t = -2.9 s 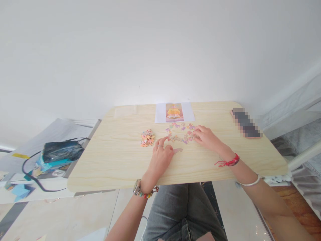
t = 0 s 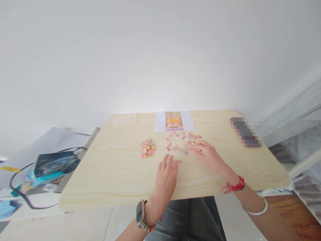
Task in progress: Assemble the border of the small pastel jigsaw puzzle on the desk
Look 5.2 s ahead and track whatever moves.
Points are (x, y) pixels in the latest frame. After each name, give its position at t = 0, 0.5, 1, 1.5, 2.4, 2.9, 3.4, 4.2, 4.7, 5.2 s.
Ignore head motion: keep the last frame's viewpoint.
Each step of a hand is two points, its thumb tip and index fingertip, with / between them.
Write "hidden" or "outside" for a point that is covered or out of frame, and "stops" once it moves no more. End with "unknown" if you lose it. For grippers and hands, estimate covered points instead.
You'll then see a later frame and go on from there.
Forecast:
small pastel jigsaw edge piece: hidden hidden hidden hidden hidden hidden hidden hidden (178, 137) (188, 161)
left hand: (171, 169)/(178, 163) (171, 165)/(176, 162) (173, 165)/(174, 161) (163, 159)/(163, 155) (166, 157)/(167, 153) (167, 164)/(168, 161) (170, 165)/(171, 162) (172, 164)/(173, 163) (172, 166)/(174, 163) (176, 174)/(177, 163)
right hand: (194, 151)/(190, 151) (199, 149)/(196, 148) (201, 141)/(198, 140) (195, 138)/(192, 137) (203, 139)/(202, 139) (176, 146)/(176, 148) (182, 139)/(179, 141) (182, 144)/(178, 146) (180, 145)/(182, 144) (189, 163)/(190, 161)

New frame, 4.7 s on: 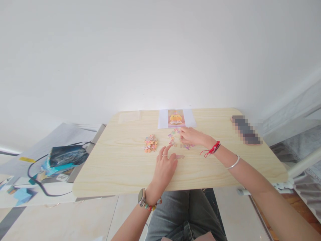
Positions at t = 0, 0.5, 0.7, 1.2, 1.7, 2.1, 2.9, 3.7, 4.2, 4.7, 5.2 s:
small pastel jigsaw edge piece: (180, 133) (189, 156) (187, 157) stops
left hand: (174, 160)/(176, 157) (178, 167)/(179, 157) (178, 169)/(179, 159) (179, 169)/(180, 158) (178, 168)/(180, 159) (171, 157)/(171, 149) (172, 153)/(171, 145) (177, 161)/(177, 157) (176, 161)/(177, 158) (180, 161)/(182, 156) (186, 168)/(188, 160)
right hand: (182, 141)/(183, 140) (190, 157)/(191, 156) (190, 159)/(191, 157) (188, 159)/(189, 159) (187, 160)/(187, 160) (203, 146)/(200, 146) (198, 141)/(195, 135) (199, 138)/(197, 139) (200, 139)/(200, 139) (199, 144)/(198, 145) (194, 158)/(196, 159)

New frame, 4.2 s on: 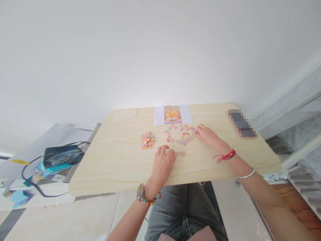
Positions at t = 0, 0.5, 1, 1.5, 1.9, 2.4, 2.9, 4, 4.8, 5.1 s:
small pastel jigsaw edge piece: hidden hidden hidden hidden hidden hidden hidden (192, 144) (189, 152) (188, 153)
left hand: (173, 156)/(173, 154) (176, 157)/(179, 152) (182, 163)/(185, 155) (182, 164)/(185, 155) (179, 158)/(181, 150) (168, 152)/(169, 145) (166, 153)/(167, 146) (179, 163)/(184, 155) (182, 164)/(184, 155) (184, 164)/(184, 154)
right hand: (197, 134)/(196, 135) (195, 139)/(195, 140) (191, 154)/(192, 154) (191, 151)/(193, 152) (198, 135)/(198, 136) (201, 138)/(197, 139) (193, 139)/(194, 139) (193, 145)/(192, 144) (191, 151)/(192, 153) (190, 151)/(191, 153)

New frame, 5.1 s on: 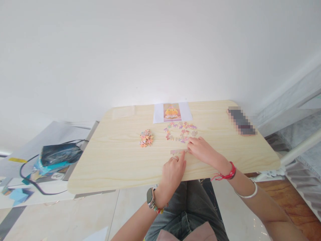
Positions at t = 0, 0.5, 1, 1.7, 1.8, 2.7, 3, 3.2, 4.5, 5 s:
small greenish jigsaw edge piece: hidden hidden hidden hidden hidden hidden hidden (183, 125) (196, 147) (195, 147)
left hand: (183, 161)/(184, 152) (181, 161)/(182, 152) (169, 160)/(171, 153) (167, 157)/(169, 149) (166, 157)/(168, 150) (161, 153)/(160, 156) (160, 151)/(158, 154) (162, 150)/(160, 153) (166, 155)/(167, 148) (169, 156)/(170, 149)
right hand: (189, 149)/(190, 151) (190, 152)/(189, 152) (190, 150)/(189, 153) (198, 142)/(194, 141) (201, 137)/(198, 136) (191, 125)/(189, 126) (187, 125)/(185, 126) (185, 126)/(183, 128) (198, 149)/(197, 148) (196, 149)/(197, 149)

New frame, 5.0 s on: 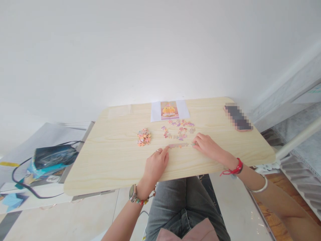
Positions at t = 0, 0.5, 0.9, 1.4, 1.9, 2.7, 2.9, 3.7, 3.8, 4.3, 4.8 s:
right hand: (194, 146)/(195, 146) (190, 146)/(190, 145) (190, 144)/(190, 144) (190, 145)/(191, 146) (191, 144)/(190, 145) (196, 133)/(192, 131) (195, 132)/(192, 131) (198, 131)/(197, 132) (198, 131)/(197, 132) (196, 130)/(194, 131) (194, 134)/(192, 136)

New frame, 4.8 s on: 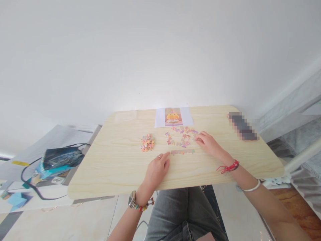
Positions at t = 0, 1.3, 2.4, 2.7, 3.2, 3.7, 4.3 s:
small pastel jigsaw piece: (180, 144) (180, 144) (180, 144) (178, 144) (192, 160) (194, 163) (194, 162)
left hand: (166, 161)/(169, 154) (160, 149)/(162, 143) (161, 151)/(163, 147) (162, 152)/(165, 148) (165, 156)/(168, 152) (170, 159)/(174, 153) (171, 158)/(174, 153)
right hand: (197, 141)/(196, 143) (196, 133)/(196, 134) (183, 145)/(181, 144) (178, 144)/(179, 146) (194, 161)/(194, 163) (192, 166)/(196, 167) (198, 164)/(197, 164)

